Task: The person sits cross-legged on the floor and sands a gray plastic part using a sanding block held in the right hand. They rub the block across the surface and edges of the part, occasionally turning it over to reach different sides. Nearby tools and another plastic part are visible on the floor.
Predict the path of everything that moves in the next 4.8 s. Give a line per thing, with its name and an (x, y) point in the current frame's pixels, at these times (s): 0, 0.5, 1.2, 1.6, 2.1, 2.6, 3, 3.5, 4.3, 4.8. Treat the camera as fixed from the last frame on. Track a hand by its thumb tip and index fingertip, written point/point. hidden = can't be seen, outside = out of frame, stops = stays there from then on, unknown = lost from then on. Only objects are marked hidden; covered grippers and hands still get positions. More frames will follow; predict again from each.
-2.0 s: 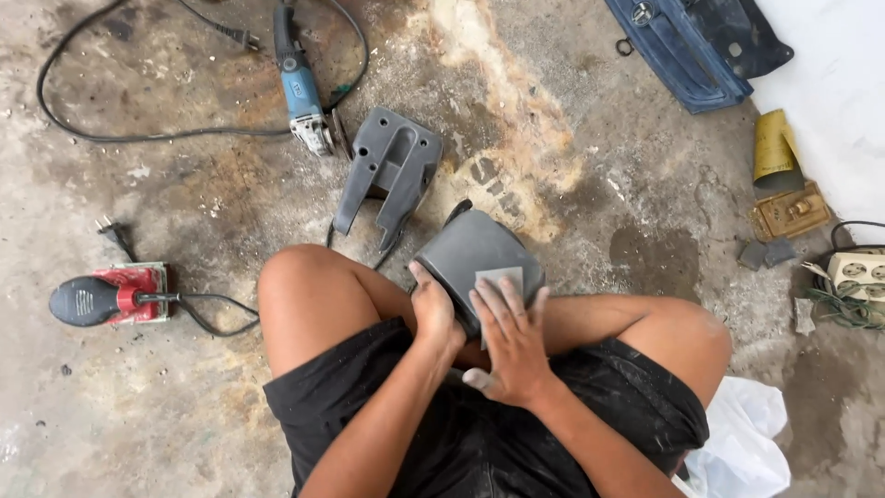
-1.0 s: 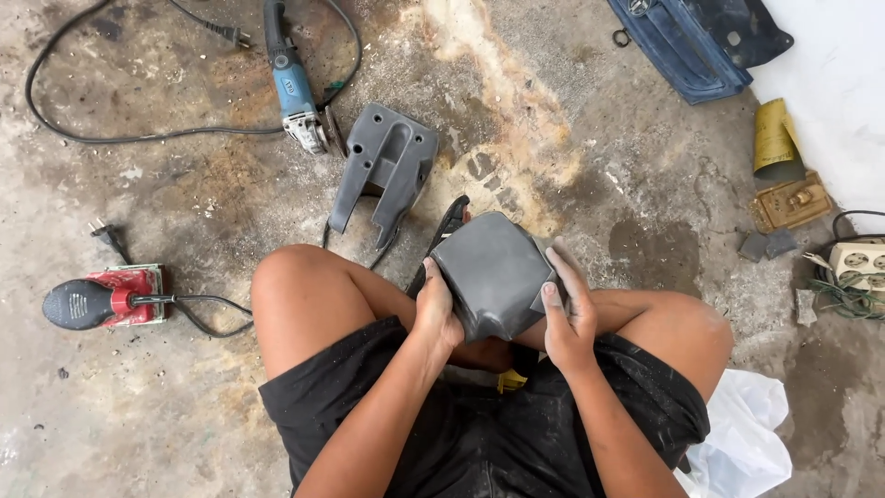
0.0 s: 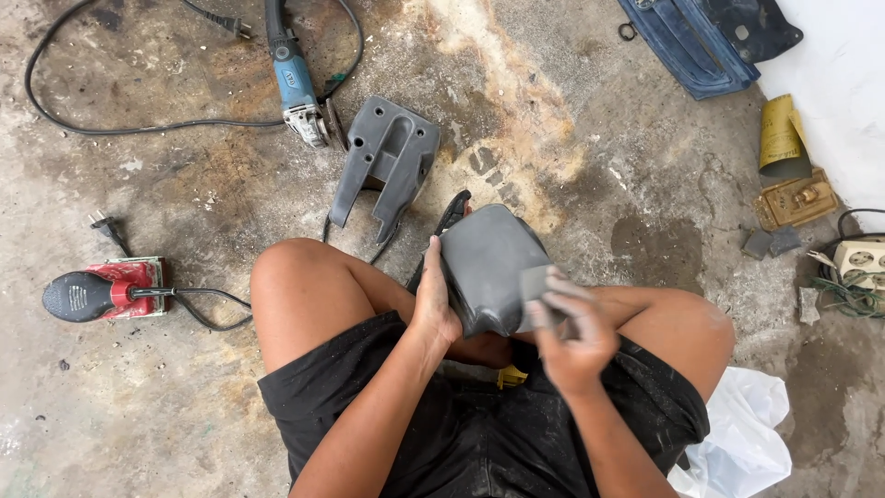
gray boxy plastic cover: (494, 268) (494, 274) (502, 270) (504, 276) (499, 297) (504, 316) (491, 279) (493, 282) (490, 334) (481, 379)
small gray sandpaper pad: (539, 288) (530, 277) hidden hidden hidden hidden (503, 307) hidden hidden hidden
left hand: (441, 222)/(457, 250) (448, 232)/(470, 258) (449, 232)/(474, 273) (472, 258)/(481, 291) (482, 261)/(491, 292) (494, 277)/(500, 306) (441, 235)/(477, 259) (463, 241)/(479, 274) (480, 280)/(498, 304) (452, 330)/(454, 358)
right hand: (535, 298)/(550, 292) (536, 279)/(537, 239) (503, 327)/(489, 313) (484, 341)/(507, 258) (478, 314)/(501, 245) (490, 298)/(506, 241) (484, 348)/(491, 309) (466, 349)/(483, 263) (474, 347)/(500, 286) (446, 423)/(469, 352)

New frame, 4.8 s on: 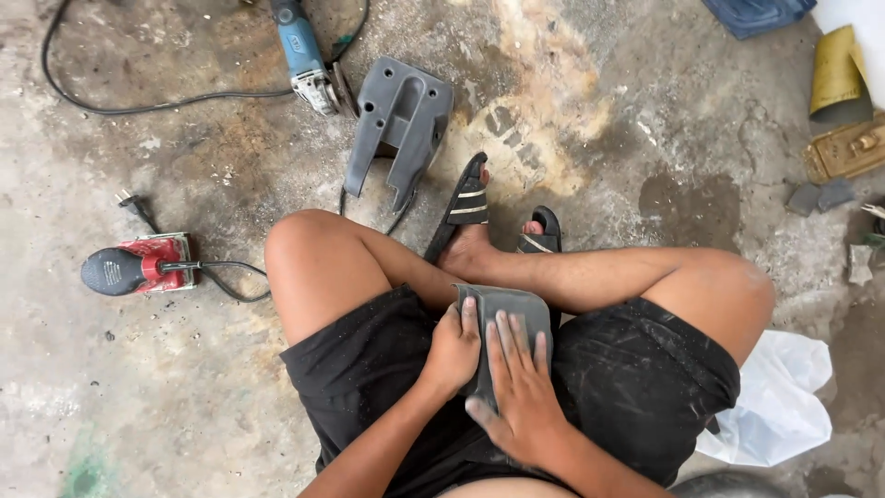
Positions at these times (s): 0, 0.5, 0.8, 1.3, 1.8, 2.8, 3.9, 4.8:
left hand: (470, 295)/(473, 323) (469, 302)/(475, 329) (454, 292)/(497, 298) (460, 293)/(504, 292) (475, 294)/(486, 324) (475, 294)/(481, 330) (476, 290)/(477, 325) (477, 277)/(501, 304)
right hand: (465, 386)/(487, 316) (453, 385)/(478, 315) (451, 386)/(479, 314) (466, 352)/(494, 290) (464, 403)/(489, 330) (491, 356)/(531, 301) (482, 368)/(503, 309) (484, 407)/(480, 345)

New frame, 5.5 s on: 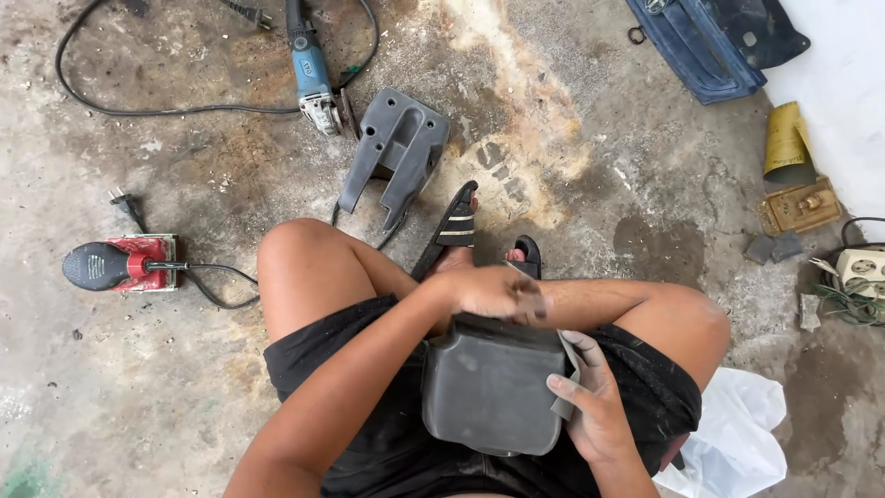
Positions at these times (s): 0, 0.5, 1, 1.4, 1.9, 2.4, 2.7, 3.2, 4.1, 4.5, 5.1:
gray boxy plastic cover: (495, 387) (499, 331) (485, 371) (483, 379) (478, 385) (473, 382) (470, 383) (474, 386) (478, 390) (475, 387) (477, 379)
small gray sandpaper pad: (568, 378) (569, 387) (545, 396) (509, 370) (489, 329) (495, 360) (492, 359) (490, 324) (491, 323) (486, 334) (489, 372)
left hand: (554, 306)/(541, 311) (474, 246)/(488, 272) (498, 297)/(483, 306) (505, 297)/(481, 304) (500, 303)/(476, 327) (487, 300)/(461, 321) (484, 302)/(460, 322) (488, 302)/(466, 323) (484, 300)/(467, 322) (483, 300)/(464, 323) (486, 297)/(475, 310)
right hand: (553, 377)/(564, 337) (554, 384)/(573, 355) (529, 412)/(541, 379) (503, 399)/(500, 361) (489, 355)/(489, 321) (482, 388)/(488, 344) (479, 387)/(487, 340) (485, 356)/(491, 318) (486, 360)/(487, 320) (481, 371)/(485, 327) (473, 430)/(480, 358)

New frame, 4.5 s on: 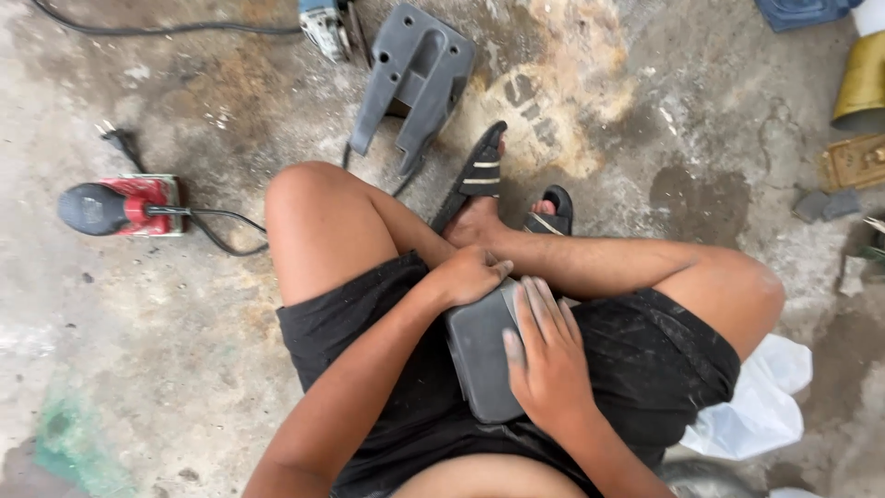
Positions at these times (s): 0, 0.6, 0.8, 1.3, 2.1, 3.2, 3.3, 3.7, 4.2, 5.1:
gray boxy plastic cover: (498, 351) (500, 342) (504, 341) (505, 349) (509, 344) (515, 340) (515, 340) (506, 346) stops
small gray sandpaper pad: (516, 300) (517, 342) (528, 352) (530, 341) (517, 379) (466, 356) (486, 408) (488, 361) (513, 368) (537, 314)
left hand: (511, 261)/(489, 284) (515, 258)/(500, 269) (517, 259)/(502, 277) (515, 261)/(501, 283) (513, 260)/(499, 276) (510, 266)/(506, 280) (510, 265)/(504, 279) (512, 266)/(500, 288) (514, 261)/(506, 283) (515, 261)/(488, 282)
right hand: (509, 339)/(515, 293) (498, 400)/(509, 326) (508, 406)/(521, 336) (505, 399)/(524, 325) (505, 429)/(503, 363) (471, 397)/(451, 354) (494, 433)/(466, 399) (478, 414)/(473, 344) (498, 419)/(502, 349) (496, 366)/(534, 296)

